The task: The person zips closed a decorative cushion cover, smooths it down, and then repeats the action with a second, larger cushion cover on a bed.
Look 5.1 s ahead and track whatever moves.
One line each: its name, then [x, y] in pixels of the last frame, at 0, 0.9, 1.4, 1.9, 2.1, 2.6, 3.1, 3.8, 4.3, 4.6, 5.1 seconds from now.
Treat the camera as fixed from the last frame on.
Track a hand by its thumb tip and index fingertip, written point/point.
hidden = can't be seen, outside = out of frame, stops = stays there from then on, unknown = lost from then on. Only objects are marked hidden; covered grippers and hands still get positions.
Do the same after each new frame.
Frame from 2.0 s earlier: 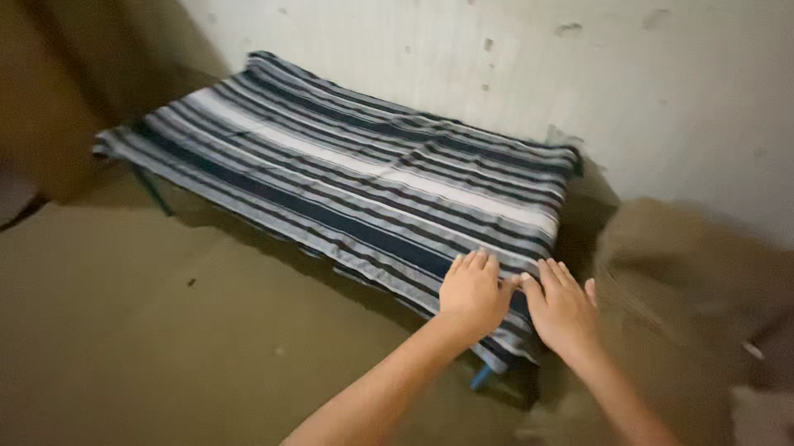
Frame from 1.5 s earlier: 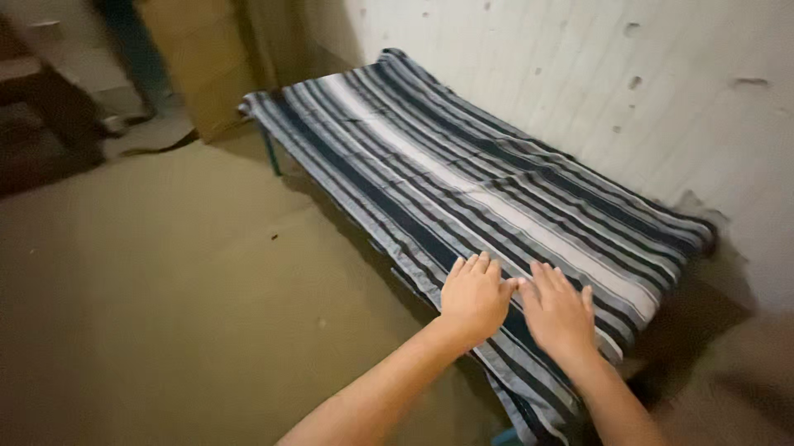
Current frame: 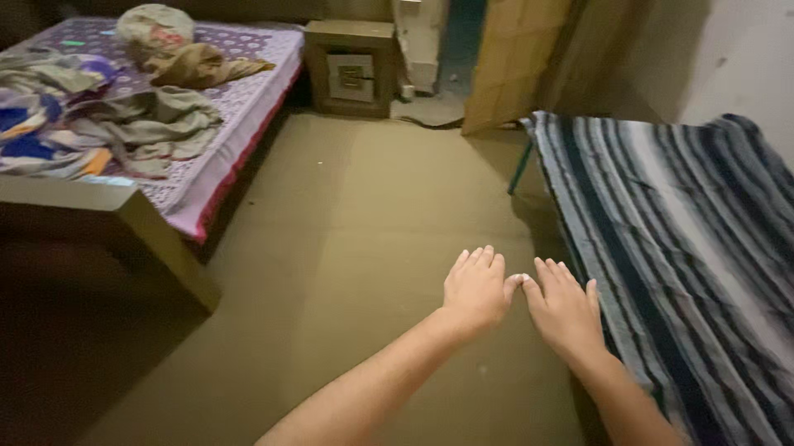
left hand: [520, 276]/[497, 260] [362, 206]/[340, 197] [307, 186]/[283, 185] [227, 185]/[202, 183] [180, 186]/[165, 181] [92, 190]/[72, 188] [23, 196]/[4, 199] outside outside outside outside
right hand: [529, 282]/[543, 260] [368, 210]/[379, 189] [315, 191]/[320, 172] [238, 189]/[244, 168] [200, 186]/[207, 161] [117, 193]/[121, 167] [57, 203]/[50, 181] outside outside outside outside

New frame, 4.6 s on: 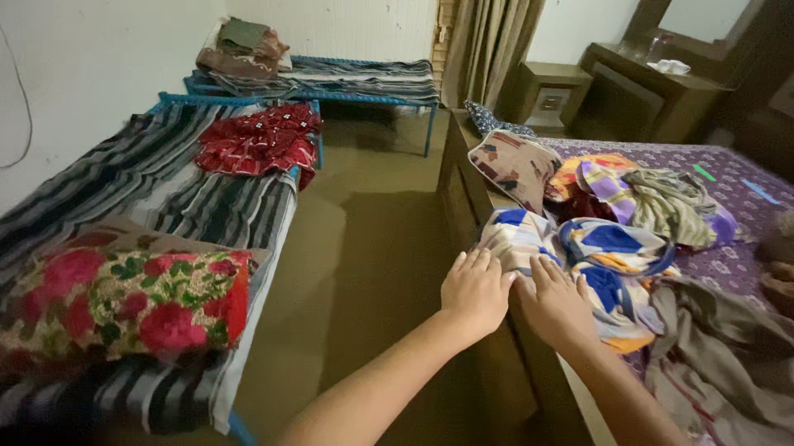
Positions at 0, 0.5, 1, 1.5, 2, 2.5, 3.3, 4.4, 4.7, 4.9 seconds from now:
brown leaf-patterned cushion with a grey-blue flap: [516, 168] [516, 168] [516, 168] [516, 168] [516, 168] [516, 168] [516, 168] [513, 152] [512, 161] [511, 166]
left hand: [514, 275]/[493, 260] [480, 231]/[465, 221] [476, 202]/[460, 194] [500, 169]/[485, 166] [503, 152]/[491, 152] [477, 133]/[470, 130] [481, 118]/[477, 118] [482, 131]/[492, 121] [479, 137]/[491, 130] [477, 137]/[488, 129]
right hand: [520, 282]/[537, 257] [495, 244]/[513, 228] [486, 218]/[505, 202] [502, 184]/[515, 170] [505, 173]/[519, 164] [484, 148]/[498, 135] [489, 145]/[500, 138] [491, 158]/[504, 151] [489, 168]/[502, 165] [493, 171]/[502, 170]

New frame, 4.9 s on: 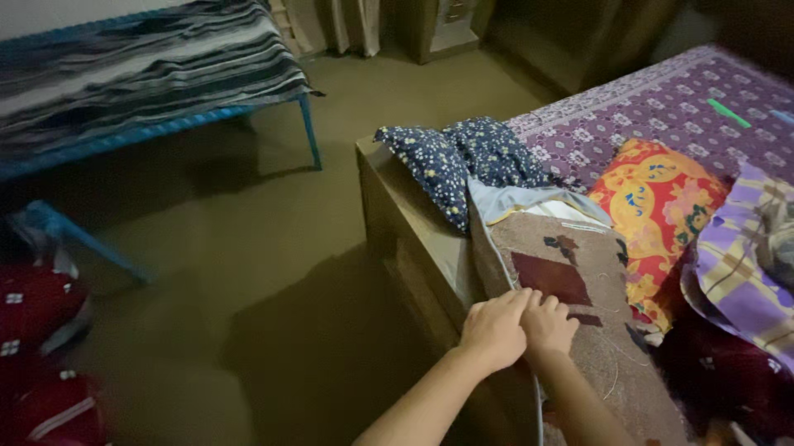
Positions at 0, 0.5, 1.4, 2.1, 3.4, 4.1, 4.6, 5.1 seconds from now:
brown leaf-patterned cushion with a grey-blue flap: [573, 317] [596, 340] [673, 351] [780, 370] [687, 406] [685, 416] [690, 419] outside
left hand: [516, 320]/[527, 286] [528, 346]/[548, 304] [708, 336]/[712, 336] [757, 381]/[773, 358] [596, 358]/[595, 347] [568, 348]/[565, 339] [569, 354]/[561, 344] [586, 363]/[571, 353]
right hand: [526, 311]/[538, 299] [560, 331]/[564, 324] [739, 363]/[730, 341] outside [599, 357]/[592, 333] [582, 358]/[591, 357] [593, 364]/[599, 365] [625, 372]/[628, 384]

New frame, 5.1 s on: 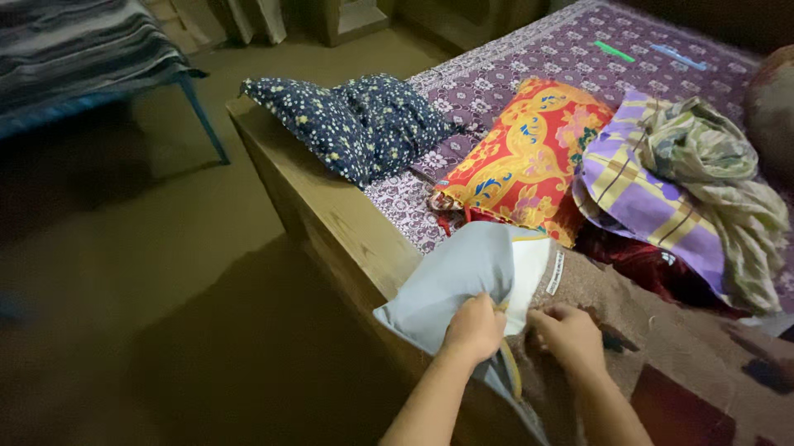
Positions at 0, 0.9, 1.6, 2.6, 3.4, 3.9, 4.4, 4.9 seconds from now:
brown leaf-patterned cushion with a grey-blue flap: [614, 369] [636, 361] [625, 354] [617, 356] [608, 362] [617, 354] [632, 343] [631, 341]
left hand: [498, 314]/[487, 307] [559, 328]/[548, 322] [554, 337]/[548, 322] [563, 278]/[528, 265] [511, 261]/[513, 260] [519, 259]/[523, 257] [544, 248]/[559, 242] [541, 261]/[545, 255]
right hand: [531, 315]/[536, 325] [545, 296]/[527, 300] [565, 261]/[573, 267] [559, 275]/[565, 273] [532, 272]/[544, 279] [547, 265]/[563, 272] [563, 229]/[556, 228] [532, 255]/[514, 256]

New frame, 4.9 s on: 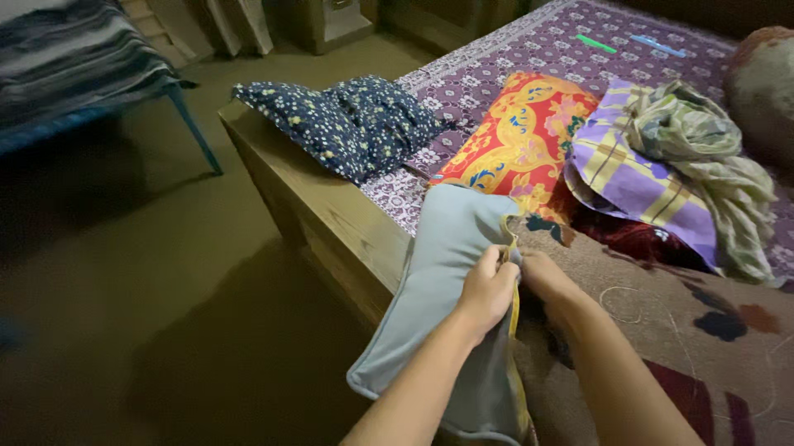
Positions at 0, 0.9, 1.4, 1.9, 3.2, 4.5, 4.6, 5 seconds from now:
brown leaf-patterned cushion with a grey-blue flap: [602, 341] [568, 339] [551, 337] [556, 335] [590, 356] [593, 344] [591, 339] [582, 338]
left hand: [512, 266]/[517, 261] [518, 306]/[487, 250] [520, 300]/[491, 252] [524, 306]/[488, 256] [525, 348]/[505, 292] [485, 308]/[468, 289] [486, 311]/[473, 289] [477, 332]/[472, 308]
right hand: [506, 262]/[490, 263] [503, 238]/[513, 220] [486, 239]/[488, 228] [487, 231]/[482, 221] [508, 296]/[528, 266] [505, 324]/[514, 284] [500, 325]/[512, 285] [495, 334]/[512, 287]

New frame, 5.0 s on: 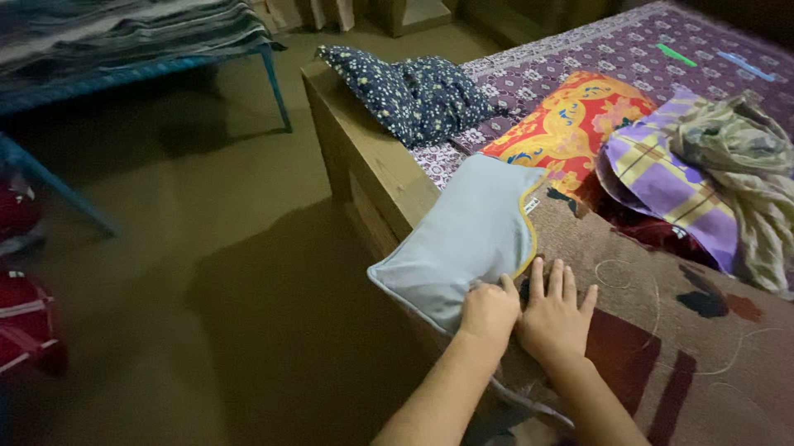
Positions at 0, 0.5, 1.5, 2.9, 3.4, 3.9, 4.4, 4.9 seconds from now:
brown leaf-patterned cushion with a grey-blue flap: [602, 316] [595, 315] [596, 331] [620, 349] [587, 324] [604, 330] [582, 325] [586, 326]
left hand: [500, 296]/[500, 274] [489, 296]/[482, 285] [504, 331]/[500, 297] [633, 345]/[609, 297] [697, 370]/[680, 314] [707, 385]/[689, 320] [704, 383]/[685, 323] [696, 379]/[676, 322]
right hand: [516, 298]/[542, 258] [494, 307]/[498, 279] [511, 288]/[521, 291] [647, 338]/[677, 308] [759, 366]/outside [711, 305]/[723, 274] [788, 346]/outside [739, 351]/[757, 334]

